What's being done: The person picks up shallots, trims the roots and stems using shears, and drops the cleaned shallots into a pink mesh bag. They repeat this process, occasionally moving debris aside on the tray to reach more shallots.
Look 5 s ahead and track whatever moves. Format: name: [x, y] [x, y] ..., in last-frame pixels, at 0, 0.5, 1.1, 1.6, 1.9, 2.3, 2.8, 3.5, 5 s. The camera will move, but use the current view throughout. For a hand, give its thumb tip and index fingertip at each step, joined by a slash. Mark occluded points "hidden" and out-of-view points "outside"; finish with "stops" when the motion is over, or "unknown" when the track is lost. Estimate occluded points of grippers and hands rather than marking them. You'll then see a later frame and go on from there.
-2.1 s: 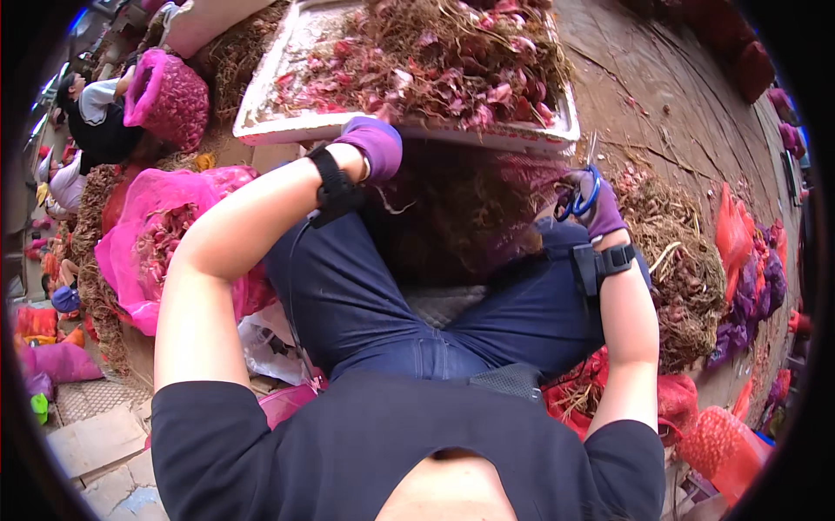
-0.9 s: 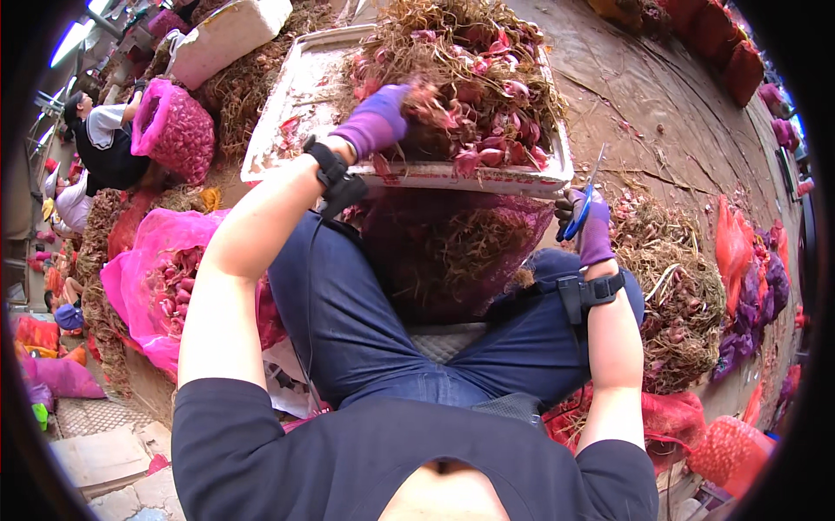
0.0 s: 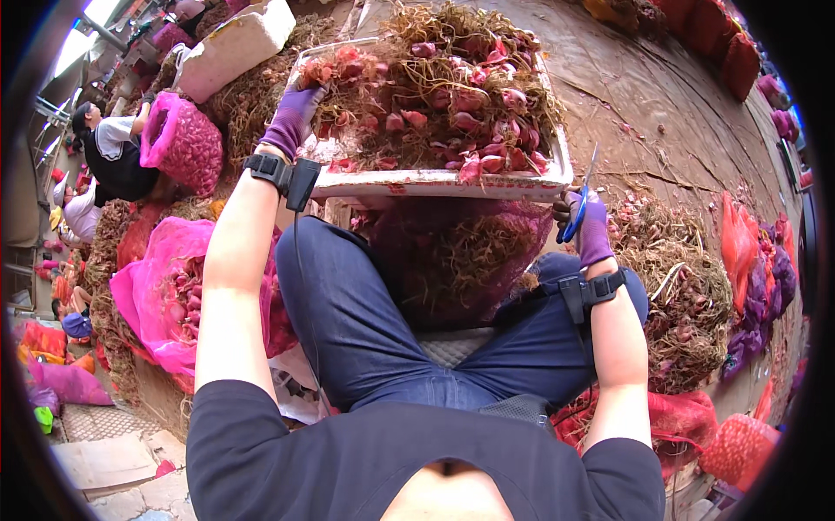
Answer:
blue-handled shears: [583, 194] [584, 195] [596, 187] [482, 84] [445, 80] [514, 77] [497, 81] [483, 73] [478, 86]
clump of dried shallot roots and skins: [342, 86] [346, 88] [330, 75] [401, 70] [399, 89] [364, 79] [352, 74] [373, 87] [343, 108]
left hand: [331, 85]/[333, 74] [323, 86]/[324, 70] [287, 44]/[306, 35] [382, 46]/[399, 44] [406, 94]/[419, 85] [338, 65]/[349, 56] [317, 62]/[335, 46] [368, 76]/[394, 65] [441, 97]/[443, 97]
right hand: [566, 193]/[568, 193] [565, 195]/[566, 194] [575, 185]/[577, 181] [456, 94]/[470, 75] [430, 94]/[446, 79] [493, 79]/[495, 72] [471, 87]/[479, 77] [456, 89]/[462, 72] [454, 99]/[464, 75]

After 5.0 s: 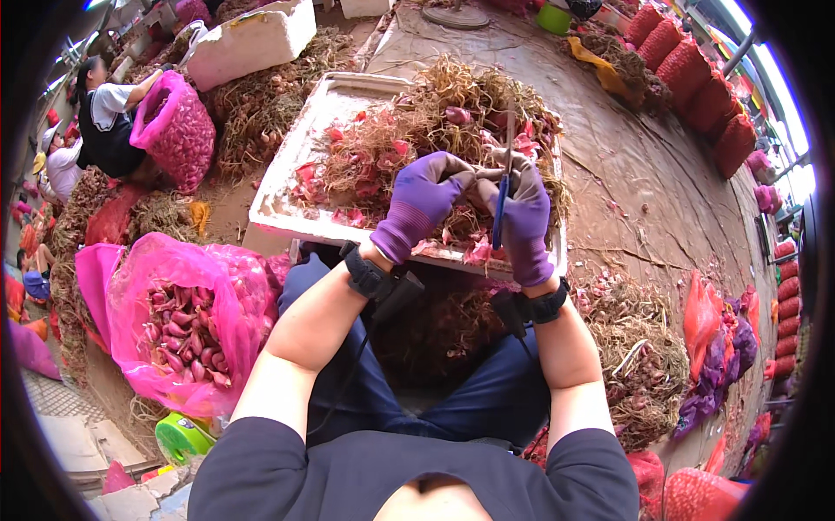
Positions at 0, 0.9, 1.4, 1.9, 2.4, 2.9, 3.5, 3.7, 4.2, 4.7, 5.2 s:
small red shallot: [475, 180] [451, 190] [463, 186] [493, 180] [467, 193] [463, 189] [467, 190] [468, 191] [474, 190] [475, 191] [457, 184]
left hand: [466, 174]/[467, 172] [438, 171]/[452, 183] [455, 186]/[458, 183] [418, 165]/[414, 146] [459, 188]/[465, 191] [453, 184]/[462, 192] [456, 188]/[466, 185] [460, 191]/[468, 187] [461, 195]/[468, 185] [465, 195]/[472, 182] [449, 187]/[456, 164]
right hand: [481, 181]/[494, 156] [471, 190]/[481, 164] [466, 196]/[478, 168] [490, 184]/[503, 162] [483, 193]/[479, 181] [474, 191]/[479, 168] [474, 196]/[481, 170] [475, 193]/[482, 170] [482, 193]/[482, 174] [481, 191]/[491, 167] [475, 185]/[487, 167]

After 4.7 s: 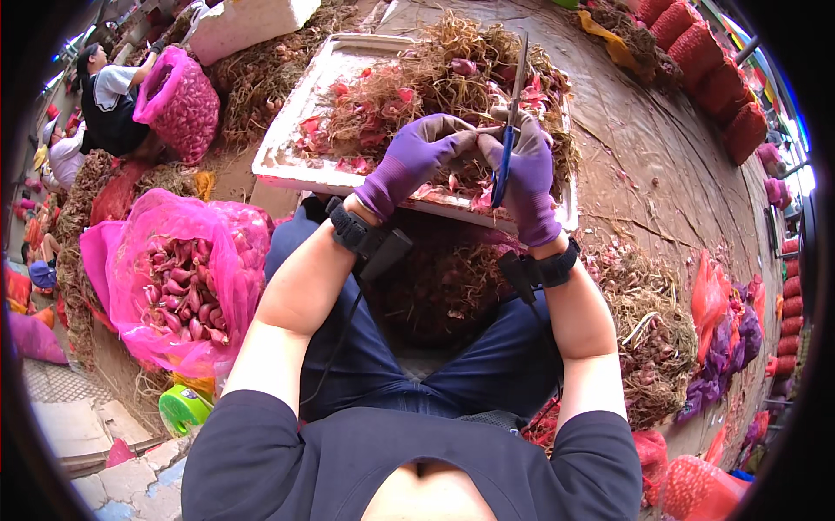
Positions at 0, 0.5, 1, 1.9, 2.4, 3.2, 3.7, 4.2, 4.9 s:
blue-handled shears: [509, 125] [500, 121] [512, 135] [485, 424] [512, 480] [524, 131] [492, 124] [490, 115] [487, 113]
small red shallot: [479, 135] [460, 129] hidden hidden hidden hidden hidden hidden hidden
cluster of red shallot bulbs: hidden hidden hidden hidden hidden hidden [464, 128] [454, 138] [444, 129]
left hand: [469, 138]/[475, 128] [452, 131]/[459, 110] [144, 243]/[144, 229] [409, 415]/[428, 398] [390, 340]/[404, 323] [422, 177]/[438, 154] [467, 143]/[460, 125] [442, 135]/[449, 129] [434, 113]/[454, 120]
right hand: [484, 134]/[494, 113] [478, 131]/[491, 114] [497, 103]/[506, 108] [475, 447]/[476, 421] [493, 494]/[502, 478] [499, 146]/[498, 122] [470, 133]/[481, 113] [456, 124]/[468, 107] [462, 127]/[471, 99]

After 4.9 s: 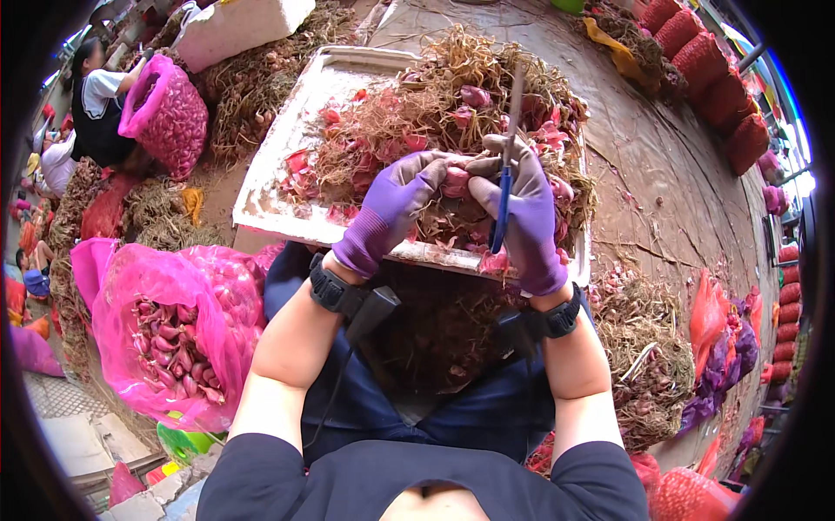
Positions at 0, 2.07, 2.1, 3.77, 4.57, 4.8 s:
blue-handled shears: [506, 163] [522, 165] [527, 164] [520, 169] [533, 171] [490, 198]
cluster of red shallot bulbs: [455, 180] [473, 190] [476, 190] [471, 193] [421, 154] [412, 150]
left hand: [445, 161]/[466, 166] [472, 213]/[472, 165] [473, 213]/[474, 163] [472, 204]/[477, 175] [416, 151]/[424, 139] [408, 147]/[414, 129]
right hand: [477, 180]/[488, 143] [490, 187]/[498, 163] [494, 187]/[499, 165] [492, 187]/[498, 156] [494, 185]/[518, 158] [460, 217]/[484, 198]

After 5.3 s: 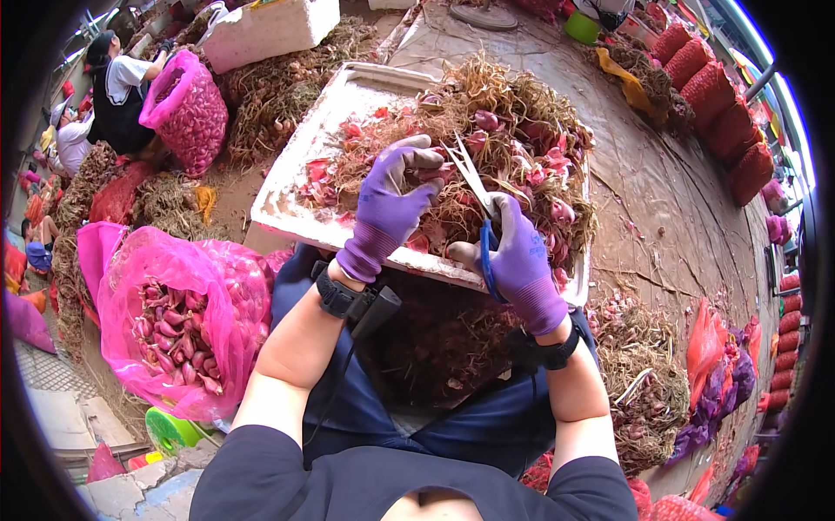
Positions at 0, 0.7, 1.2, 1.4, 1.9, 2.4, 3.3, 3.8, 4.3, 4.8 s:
blue-handled shears: [488, 211] [521, 190] [525, 207] [524, 206] [523, 210] [490, 215] [484, 229] [517, 204] [535, 205] [529, 213]
cluster of red shallot bulbs: [428, 175] [480, 204] [488, 214] [487, 211] [496, 214] [420, 162] [443, 170] [472, 210] [496, 211] [496, 212]
left hand: [440, 183]/[433, 148] [467, 207]/[473, 168] [472, 210]/[478, 193] [481, 219]/[486, 192] [465, 211]/[480, 170] [440, 178]/[434, 144] [454, 187]/[454, 160] [468, 202]/[477, 199] [477, 214]/[483, 198] [466, 198]/[477, 190]
right hand: [455, 241]/[493, 204] [495, 201]/[495, 182] [496, 216]/[513, 188] [495, 214]/[513, 187] [506, 219]/[493, 203] [460, 243]/[491, 207] [463, 237]/[485, 237] [486, 217]/[496, 197] [506, 212]/[515, 192] [487, 224]/[514, 193]

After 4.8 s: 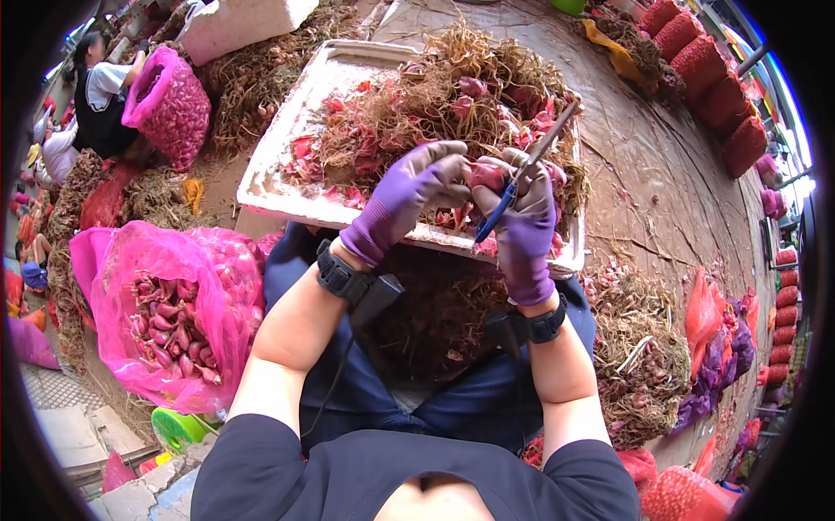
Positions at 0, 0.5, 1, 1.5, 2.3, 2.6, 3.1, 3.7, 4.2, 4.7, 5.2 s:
blue-handled shears: [519, 176] [503, 188] [508, 178] [516, 174] [507, 177] [587, 150] [561, 142] [540, 155] [551, 157] [573, 187] [512, 185]
clump of dried shallot roots and skins: [365, 129] [365, 129] [365, 129] [365, 129] [365, 129] [365, 129] [365, 129] [365, 129] [365, 129] [394, 115] [411, 99]
cluster of red shallot bulbs: [485, 176] [485, 178] [473, 183] [475, 192] [467, 203] [461, 193] [136, 253] hidden hidden hidden hidden
scrap of dried shallot stem: hidden hidden hidden hidden hidden hidden hidden [148, 332] [429, 322] hidden hidden
left hand: [453, 163]/[465, 156] [470, 178]/[488, 179] [472, 175]/[482, 173] [490, 216]/[496, 172] [478, 218]/[502, 184] [464, 191]/[488, 180] [159, 247]/[158, 239] [150, 330]/[148, 319] [404, 324]/[416, 295] [362, 141]/[356, 121] [373, 134]/[369, 125]
right hand: [477, 188]/[503, 156] [480, 187]/[502, 161] [485, 186]/[496, 158] [493, 187]/[501, 160] [488, 195]/[493, 164] [553, 155]/[569, 139] [540, 148]/[540, 134] [516, 164]/[519, 153] [524, 170]/[526, 158] [545, 191]/[559, 171] [488, 194]/[502, 172]

